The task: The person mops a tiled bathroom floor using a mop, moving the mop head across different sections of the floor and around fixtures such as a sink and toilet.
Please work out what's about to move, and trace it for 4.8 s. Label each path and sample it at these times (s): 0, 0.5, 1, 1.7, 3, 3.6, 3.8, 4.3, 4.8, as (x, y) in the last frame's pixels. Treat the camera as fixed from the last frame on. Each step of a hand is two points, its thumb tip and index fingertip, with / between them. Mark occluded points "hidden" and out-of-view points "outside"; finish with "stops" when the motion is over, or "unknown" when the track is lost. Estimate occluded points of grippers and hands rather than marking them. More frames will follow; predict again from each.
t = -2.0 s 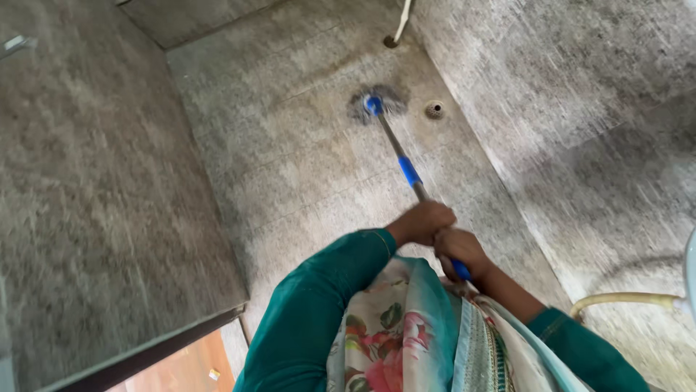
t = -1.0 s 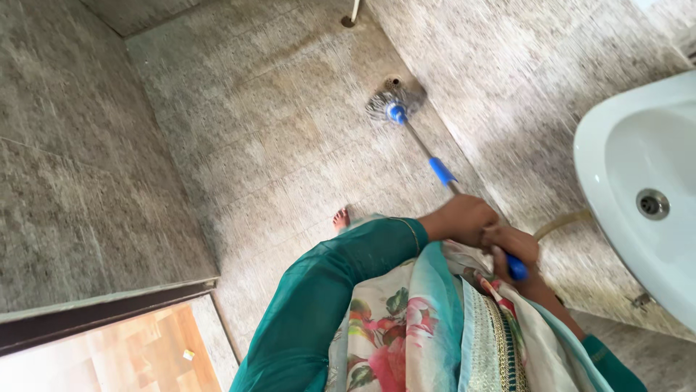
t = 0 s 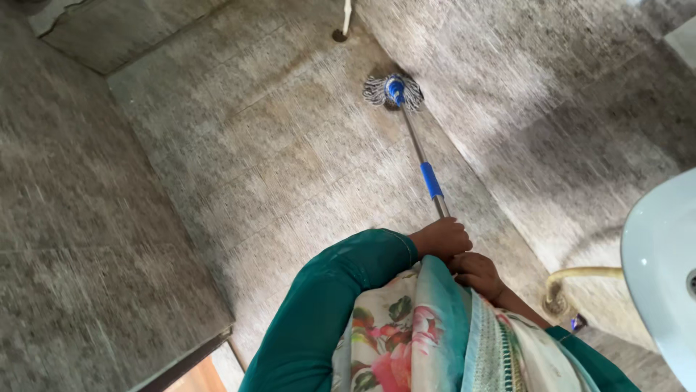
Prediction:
string mop with blue and steel handle: (431, 180) (418, 179) (419, 210) (398, 178) (352, 332) (380, 285) (372, 231) (358, 220) (349, 316)
left hand: (454, 258)/(455, 250) (448, 243)/(445, 234) (465, 286)/(461, 273) (431, 240)/(426, 233) (470, 320)/(453, 309) (478, 285)/(459, 279) (453, 236)/(440, 230) (423, 227)/(418, 224) (442, 299)/(427, 290)
right hand: (455, 282)/(458, 277) (452, 253)/(444, 249) (477, 297)/(471, 293) (426, 260)/(423, 250) outside (486, 359)/(472, 345) (453, 269)/(449, 265) (434, 252)/(422, 243) (430, 334)/(425, 336)

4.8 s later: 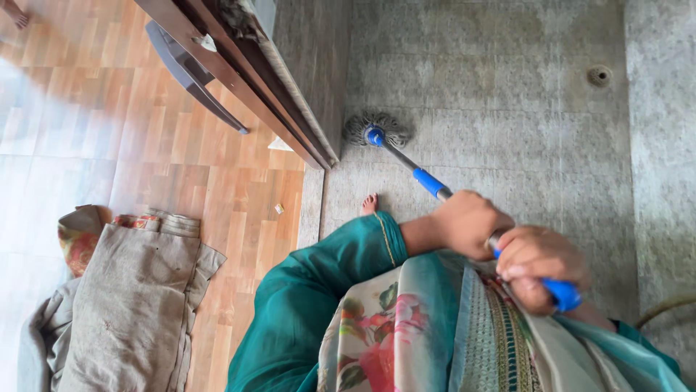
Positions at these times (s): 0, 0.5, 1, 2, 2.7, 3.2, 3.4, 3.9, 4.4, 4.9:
string mop with blue and steel handle: (428, 182) (399, 158) (380, 116) (431, 137) (445, 149) (451, 233) (434, 285) (445, 270) (547, 187) (435, 312)
left hand: (497, 249)/(492, 232) (454, 221)/(449, 206) (412, 168)/(419, 158) (471, 228)/(470, 201) (451, 215)/(451, 204) (430, 280)/(437, 273) (411, 323)/(422, 315) (409, 318)/(420, 308) (485, 223)/(514, 227) (371, 340)/(417, 333)
right hand: (525, 266)/(519, 263) (454, 243)/(450, 242) (410, 189)/(403, 188) (468, 280)/(452, 259) (428, 248)/(432, 239) (408, 315)/(414, 308) (394, 368)/(398, 357) (377, 388)/(386, 363) (461, 244)/(466, 242) (372, 340)/(379, 334)

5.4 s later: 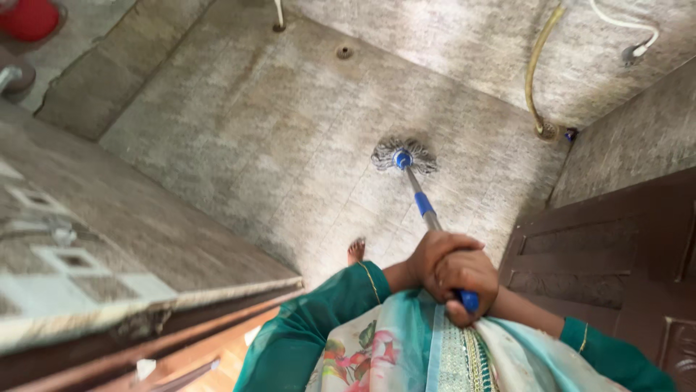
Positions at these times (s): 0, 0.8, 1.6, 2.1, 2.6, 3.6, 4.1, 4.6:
string mop with blue and steel handle: (423, 204) (396, 76) (346, 180) (330, 120) (364, 144) (443, 385) (450, 253) (437, 228)
left hand: (466, 287)/(477, 240) (402, 155)/(416, 125) (374, 254)/(399, 222) (332, 210)/(354, 186) (360, 237)/(371, 217) outside (450, 347)/(461, 321) (439, 316)/(446, 301)
right hand: (450, 297)/(446, 283) (396, 140)/(396, 138) (352, 246)/(352, 239) (309, 210)/(308, 202) (346, 229)/(341, 223) outside (444, 354)/(444, 347) (426, 322)/(426, 315)

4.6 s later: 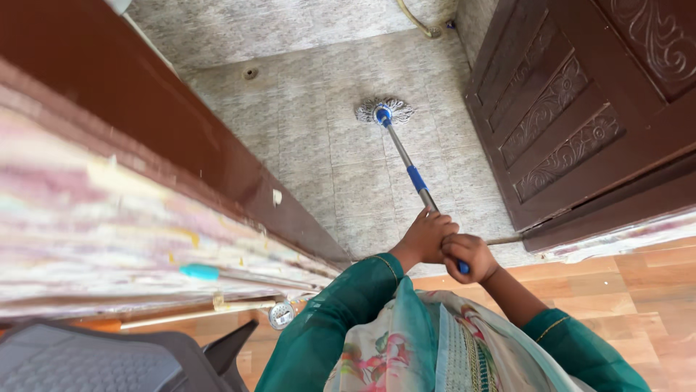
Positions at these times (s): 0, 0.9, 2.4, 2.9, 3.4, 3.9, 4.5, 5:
string mop with blue and steel handle: (416, 179) outside outside outside (447, 341) (411, 289) outside outside
left hand: (453, 251)/(453, 236) outside outside outside outside/(491, 366) (446, 351)/(441, 317) outside outside
right hand: (447, 261)/(445, 255) outside outside outside outside (444, 378)/(447, 377) outside outside

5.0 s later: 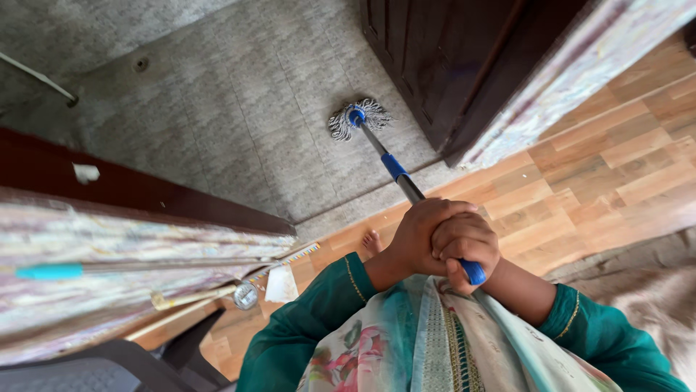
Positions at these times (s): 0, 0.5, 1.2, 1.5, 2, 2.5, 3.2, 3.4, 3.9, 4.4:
string mop with blue and steel handle: (393, 167) (379, 86) (476, 154) (524, 180) (424, 109) (390, 100) (466, 183) (464, 197) (372, 80) (375, 64)
left hand: (471, 256)/(474, 210) (417, 161)/(415, 131) (538, 230)/(537, 189) (582, 298)/(598, 240) (470, 198)/(469, 166) (416, 176)/(417, 152) (531, 242)/(512, 219) (534, 272)/(515, 241) (421, 145)/(416, 127) (408, 121)/(401, 115)
right hand: (449, 259)/(448, 257) (408, 157)/(406, 157) (541, 225)/(537, 225) (624, 281)/(616, 277) (467, 182)/(467, 184) (408, 178)/(411, 164) (596, 302)/(549, 267) (577, 326)/(557, 298) (407, 166)/(399, 147) (408, 152)/(397, 132)

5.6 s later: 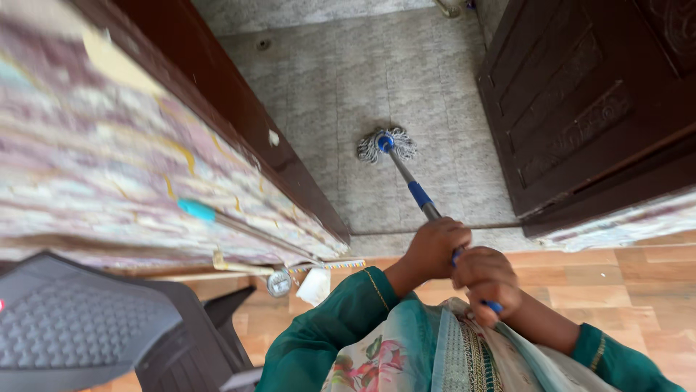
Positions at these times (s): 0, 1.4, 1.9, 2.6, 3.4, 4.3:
string mop with blue and steel handle: (419, 195) (405, 238) (386, 170) (403, 169) (443, 196) (452, 120)
left hand: (466, 258)/(456, 247) (467, 302)/(456, 286) (422, 214)/(411, 211) (432, 219)/(426, 220) (468, 260)/(461, 252) (466, 177)/(461, 173)
right hand: (470, 302)/(470, 291) (485, 385)/(484, 368) (408, 241)/(415, 242) (424, 250)/(430, 253) (474, 297)/(472, 296) (463, 196)/(465, 197)

